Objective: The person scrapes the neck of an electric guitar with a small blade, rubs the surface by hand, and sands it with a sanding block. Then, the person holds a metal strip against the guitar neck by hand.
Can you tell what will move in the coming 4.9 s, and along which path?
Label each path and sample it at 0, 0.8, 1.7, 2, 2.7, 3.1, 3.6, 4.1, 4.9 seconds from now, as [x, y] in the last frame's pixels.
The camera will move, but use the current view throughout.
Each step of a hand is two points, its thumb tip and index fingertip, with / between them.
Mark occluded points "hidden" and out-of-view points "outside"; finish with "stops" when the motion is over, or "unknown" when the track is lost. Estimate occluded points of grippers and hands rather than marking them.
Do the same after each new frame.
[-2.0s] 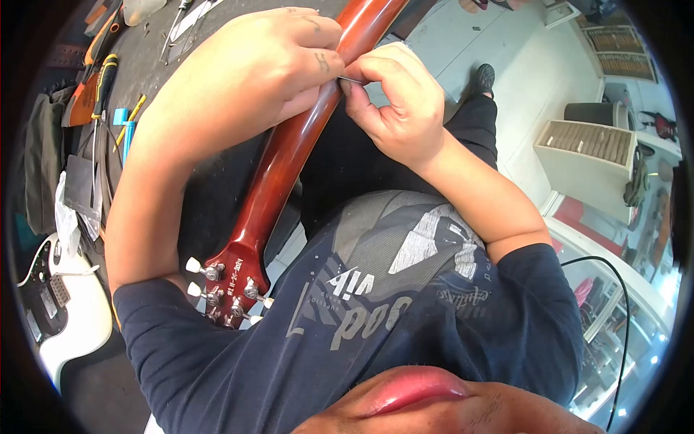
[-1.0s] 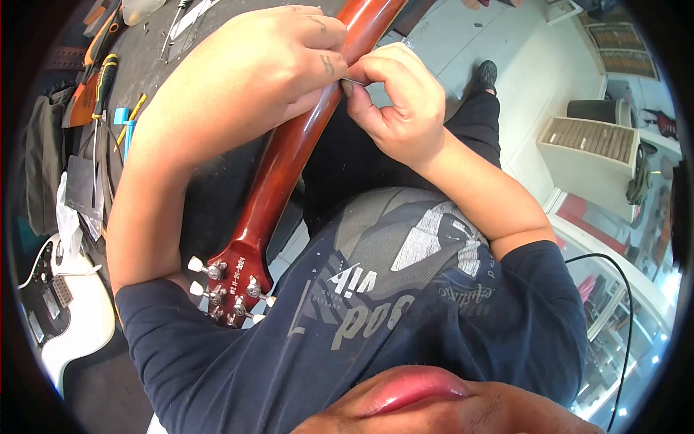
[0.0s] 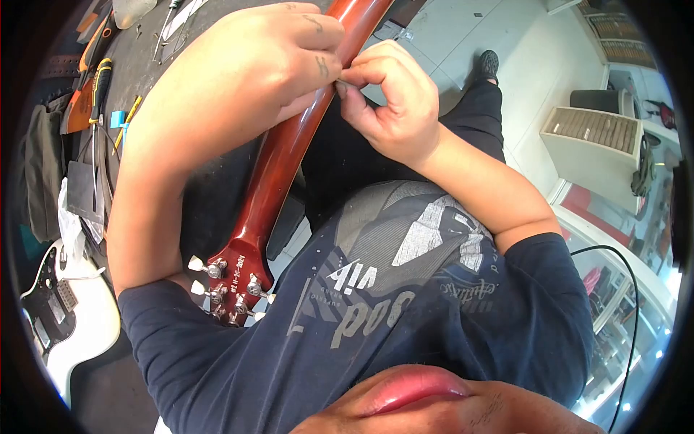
small flat metal scraper blade: [340, 80] [342, 91] outside outside outside [345, 26] [344, 26] [342, 36] [348, 37]
left hand: [303, 87]/[334, 66] [307, 96]/[329, 76] outside outside [284, 6]/outside [311, 33]/[326, 19] [311, 36]/[328, 22] [306, 47]/[324, 27] [313, 50]/[328, 32]
right hand: [340, 88]/[347, 78] [337, 95]/[347, 86] [330, 174]/[307, 108] [344, 104]/[339, 46] [388, 37]/[384, 27] [363, 37]/[359, 21] [357, 37]/[355, 26] [357, 40]/[354, 28] [357, 47]/[355, 34]

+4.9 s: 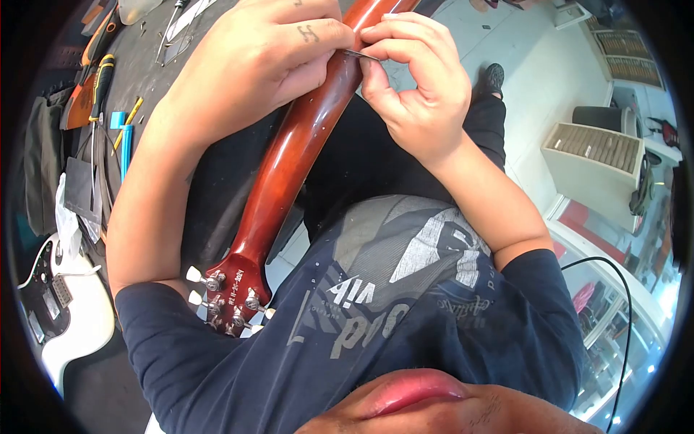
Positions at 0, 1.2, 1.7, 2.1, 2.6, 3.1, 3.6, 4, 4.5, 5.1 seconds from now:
small flat metal scraper blade: [359, 54] [346, 76] [343, 78] [348, 84] [355, 75] [356, 81] [353, 88] stops
left hand: [322, 66]/[340, 49] [313, 79]/[330, 65] [311, 80]/[330, 68] [315, 84]/[337, 65] [321, 84]/[342, 64] [323, 86]/[347, 65] [320, 95]/[343, 72] [320, 98]/[343, 75] [319, 101]/[349, 78] [325, 103]/[346, 81]
right hand: [368, 64]/[367, 52] [361, 79]/[357, 67] [357, 84]/[359, 72] [354, 91]/[359, 81] [360, 83]/[367, 78] [363, 87]/[368, 77] [359, 94]/[363, 86] stops

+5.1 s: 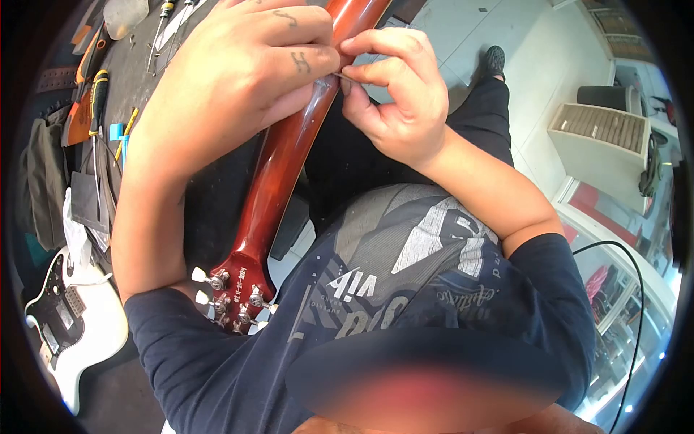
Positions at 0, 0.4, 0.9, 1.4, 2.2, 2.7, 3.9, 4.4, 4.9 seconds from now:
small flat metal scraper blade: [343, 77] [334, 91] [340, 83] [339, 89] [332, 101] outside outside hidden hidden
left hand: [310, 96]/[328, 72] [298, 97]/[329, 74] [308, 89]/[337, 67] [307, 96]/[338, 77] [290, 94]/[327, 73] outside outside outside outside
right hand: [348, 83]/[353, 77] [342, 95]/[346, 91] [347, 94]/[353, 87] [346, 98]/[351, 89] [342, 107]/[350, 98] [329, 142]/[307, 82] [369, 57]/[359, 5] [332, 197]/[340, 193] [318, 95]/[306, 97]

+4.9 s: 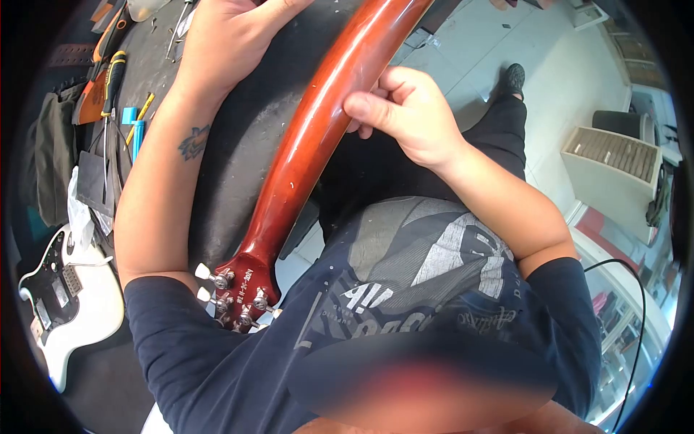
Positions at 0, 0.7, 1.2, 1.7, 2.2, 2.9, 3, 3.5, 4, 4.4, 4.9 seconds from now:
small flat metal scraper blade: hidden [382, 83] [381, 90] [376, 99] [376, 103] [377, 99] [380, 94] [376, 106] [378, 95] [371, 108] [384, 86]
left hand: outside [341, 89]/[370, 71] [337, 98]/[368, 80] [341, 106]/[364, 87] [335, 104]/[362, 86] [337, 102]/[370, 87] [338, 99]/[370, 84] [328, 114]/[363, 98] [337, 103]/[367, 86] [332, 111]/[363, 95] [331, 70]/[366, 62]
right hand: [346, 100]/[331, 101] [380, 94]/[388, 82] [379, 100]/[385, 90] [372, 110]/[384, 105] [373, 110]/[384, 104] [375, 107]/[384, 99] [375, 105]/[384, 98] [371, 111]/[379, 105] [374, 106]/[383, 99] [372, 112]/[378, 104] [373, 129]/[386, 91]

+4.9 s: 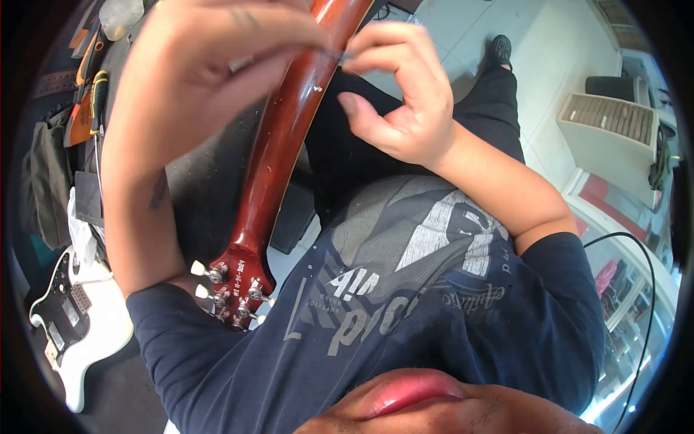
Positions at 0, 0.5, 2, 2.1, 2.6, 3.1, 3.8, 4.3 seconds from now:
small flat metal scraper blade: [337, 54] outside outside outside outside outside outside outside
left hand: [284, 49]/[315, 34] outside outside outside outside outside outside outside
right hand: [345, 104]/[349, 63] [349, 74]/outside [347, 125]/[309, 102] [349, 98]/[317, 72] [356, 85]/[323, 48] outside outside unknown

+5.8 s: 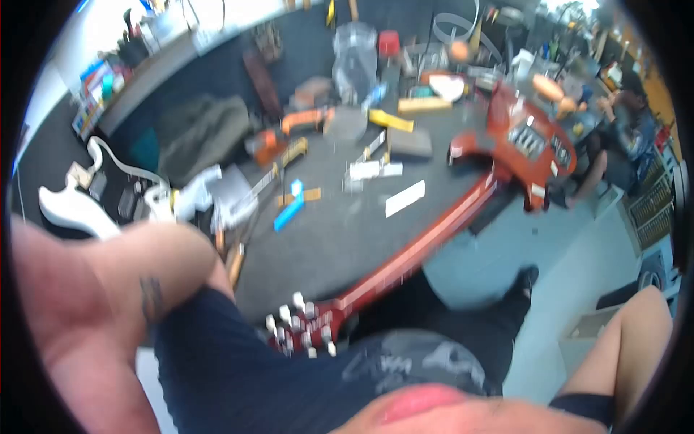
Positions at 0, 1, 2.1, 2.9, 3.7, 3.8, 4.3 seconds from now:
small flat metal scraper blade: [404, 199] [404, 199] [416, 194] [415, 193] [418, 194] [413, 175] [452, 251]

